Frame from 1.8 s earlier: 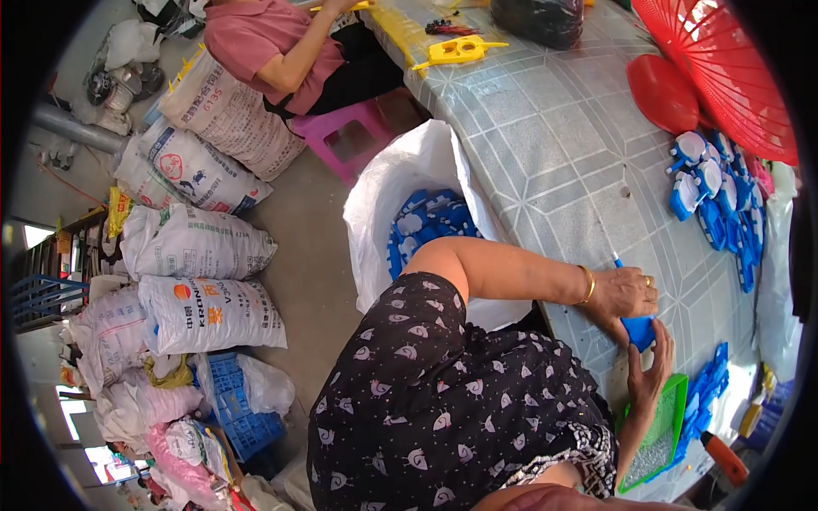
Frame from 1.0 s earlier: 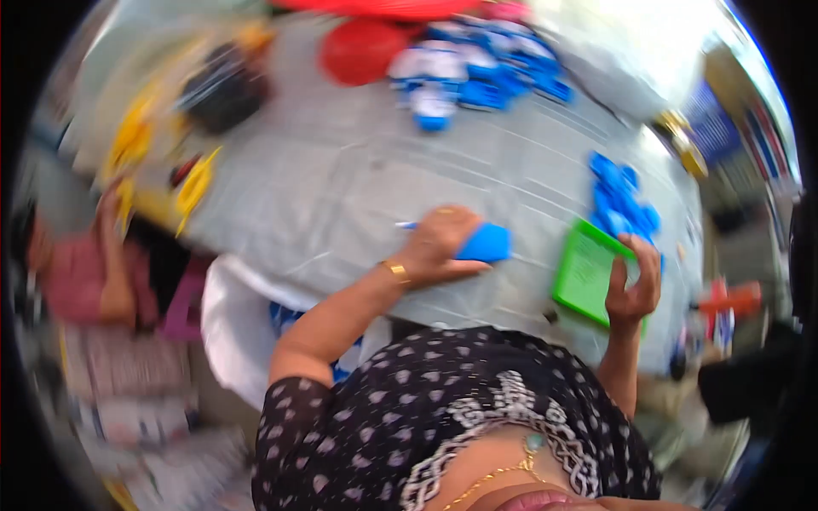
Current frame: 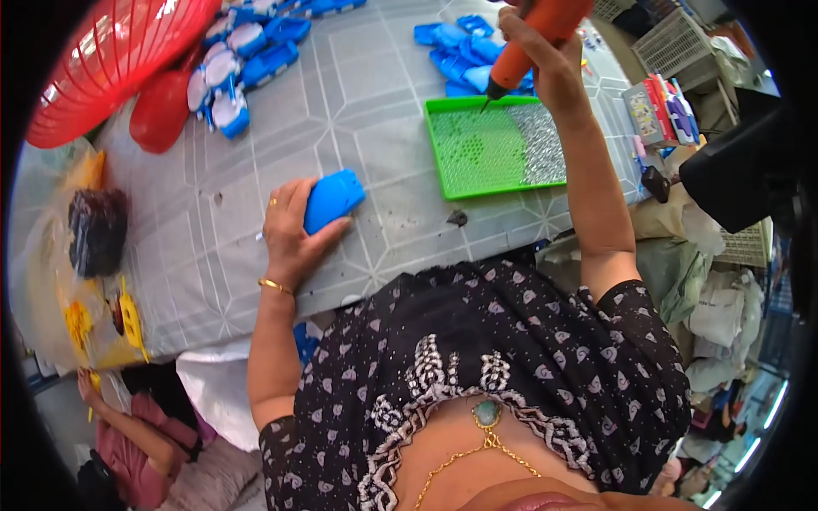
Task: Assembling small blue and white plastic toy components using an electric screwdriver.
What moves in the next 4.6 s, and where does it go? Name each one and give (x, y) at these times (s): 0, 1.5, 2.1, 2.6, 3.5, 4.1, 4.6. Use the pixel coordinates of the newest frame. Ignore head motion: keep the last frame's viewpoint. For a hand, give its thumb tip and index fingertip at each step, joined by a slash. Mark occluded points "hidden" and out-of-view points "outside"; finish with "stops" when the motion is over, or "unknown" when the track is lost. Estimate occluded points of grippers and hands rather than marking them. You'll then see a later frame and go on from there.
orange electric screwdriver: (534, 38) (521, 66) (488, 82) (487, 86) (508, 83) (528, 54) (568, 60)
blue and white toy walkie-talkie: (320, 206) (360, 180) (366, 178) (366, 178) (367, 177) (321, 186) hidden
left hand: (342, 221)/(317, 182) (384, 198)/(359, 155) (391, 194)/(364, 150) (394, 197)/(363, 151) (393, 191)/(369, 149) (345, 202)/(314, 176) (253, 352)/(234, 341)
right hand: (513, 23)/(510, 16) (483, 53)/(493, 53) (475, 45)/(468, 61) (446, 63)/(445, 70) (459, 71)/(460, 83) (520, 31)/(503, 46) (525, 53)/(526, 54)

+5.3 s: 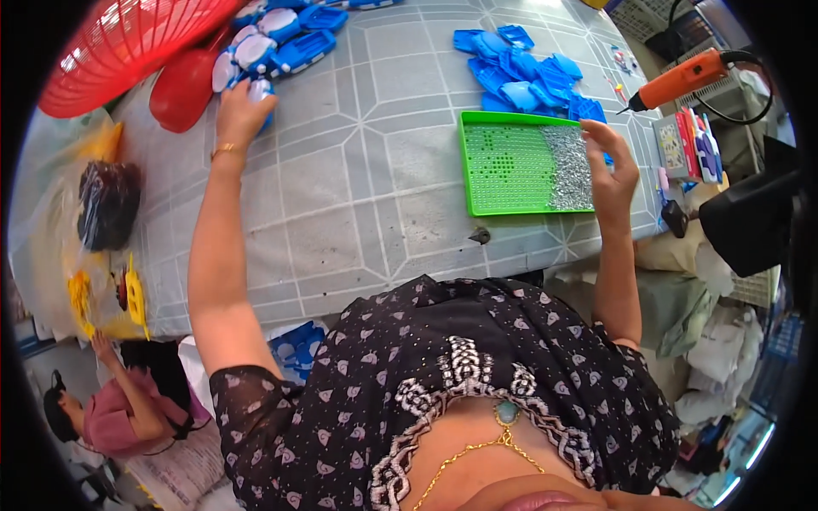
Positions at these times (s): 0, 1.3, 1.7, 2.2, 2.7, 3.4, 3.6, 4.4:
blue and white toy walkie-talkie: (261, 101) (383, 219) (388, 208) stops
blue plastic battery cover: hidden (434, 122) (420, 172) (419, 175) (418, 181) (418, 181) (415, 188) (414, 191)
left hand: (273, 96)/(254, 84) (351, 227)/(342, 201) (403, 236)/(382, 180) (418, 224)/(386, 175) stops
right hand: (589, 140)/(590, 120) (449, 115)/(448, 106) (435, 166)/(436, 155) (428, 179)/(427, 139) (441, 193)/(411, 154) (441, 198)/(412, 164) (438, 205)/(410, 171) (437, 209)/(413, 177)

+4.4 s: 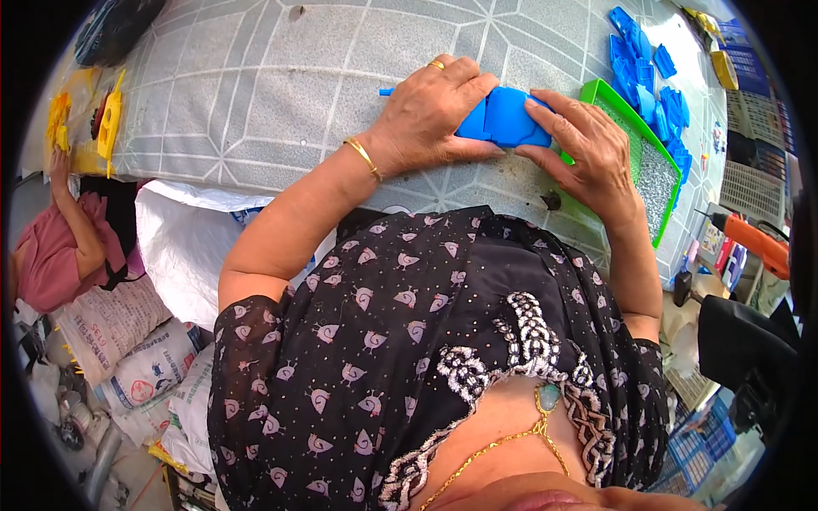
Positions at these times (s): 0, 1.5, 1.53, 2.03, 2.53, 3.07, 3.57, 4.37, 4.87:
orange electric screwdriver: (754, 241) (761, 218) (761, 217) (746, 188) (735, 175) (713, 156) (707, 151) (697, 148) (691, 144)
blue and white toy walkie-talkie: (482, 116) (487, 113) (487, 113) (487, 116) (493, 113) (509, 111) stops
blue plastic battery cover: (518, 118) (512, 118) (514, 119) (513, 120) (520, 120) (536, 117) stops
left hand: (494, 151)/(496, 86) (485, 145)/(498, 86) (486, 144)/(499, 87) (487, 147)/(500, 88) (496, 147)/(510, 83) (512, 146)/(527, 83) (512, 145)/(526, 84) (516, 142)/(525, 82) (519, 141)/(526, 82)
right hand: (528, 149)/(530, 104) (755, 197)/(760, 196) (756, 194)/(760, 191) (745, 168)/(742, 149) (740, 151)/(742, 128) (691, 115)/(696, 120) (685, 114)/(689, 121) (715, 133)/(706, 129) (705, 137)/(697, 126)

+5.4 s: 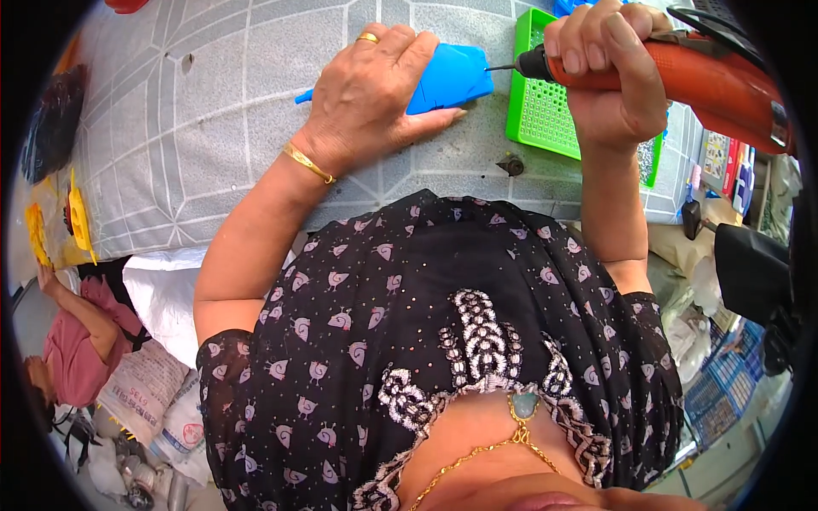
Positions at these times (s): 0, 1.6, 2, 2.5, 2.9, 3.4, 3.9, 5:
orange electric screwdriver: (658, 72) (729, 93) (758, 134) stops
blue and white toy walkie-talkie: outside outside outside (275, 54) (360, 102) (360, 102) (346, 106) (348, 98)
blue plastic battery cover: hidden outside outside outside outside (385, 10) (389, 47) (388, 80)
left hand: (450, 109)/(435, 41) (191, 31)/(170, 22) outside (206, 124)/(217, 133) (320, 37)/(314, 32) (362, 0)/outside (391, 103)/(335, 20) unknown
right hand: (666, 47)/(660, 52) (690, 64)/(702, 59) (651, 100)/(666, 85) outside outside (418, 63)/outside (419, 84)/(407, 20) (442, 100)/(391, 56)

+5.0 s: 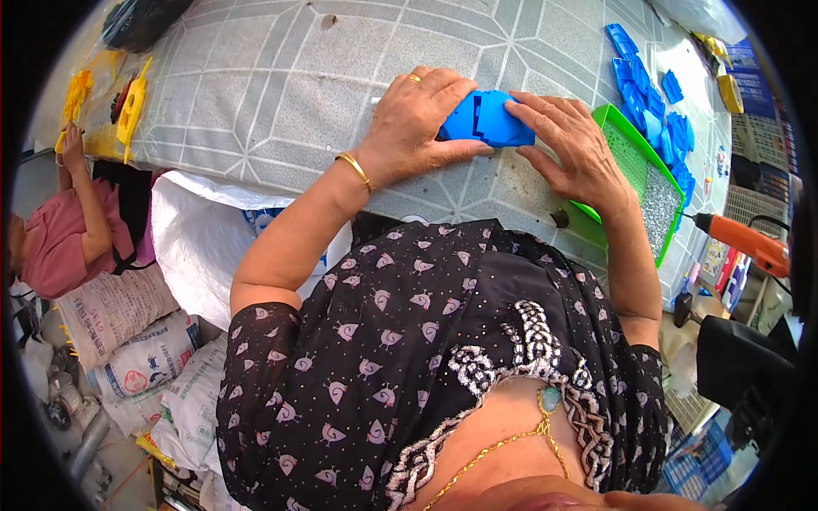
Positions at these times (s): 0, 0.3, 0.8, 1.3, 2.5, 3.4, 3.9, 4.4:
orange electric screwdriver: (748, 241) (748, 241) (748, 241) (748, 241) (735, 211) (706, 168) (710, 180) (706, 196)
blue and white toy walkie-talkie: (469, 119) (467, 118) (468, 120) (479, 114) (485, 118) stops
blue plastic battery cover: (505, 119) (505, 118) (500, 120) (510, 119) (517, 121) (520, 123) (522, 123) (534, 123)
right hand: (528, 151)/(509, 102) (529, 151)/(508, 104) (524, 151)/(503, 107) (517, 147)/(508, 106) (725, 184)/(724, 175) (693, 138)/(691, 144) (704, 150)/(697, 156) (738, 204)/(720, 176)

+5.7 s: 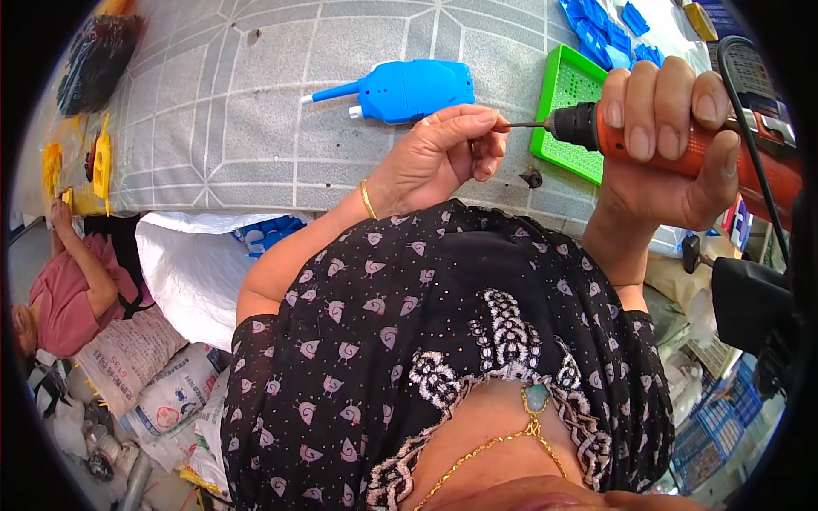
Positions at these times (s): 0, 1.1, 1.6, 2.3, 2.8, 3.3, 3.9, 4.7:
orange electric screwdriver: (690, 144) hidden (683, 127) (644, 69) (630, 66) stops
left hand: (481, 113)/(502, 127) (482, 117)/(496, 135) (475, 129)/(498, 144) unknown

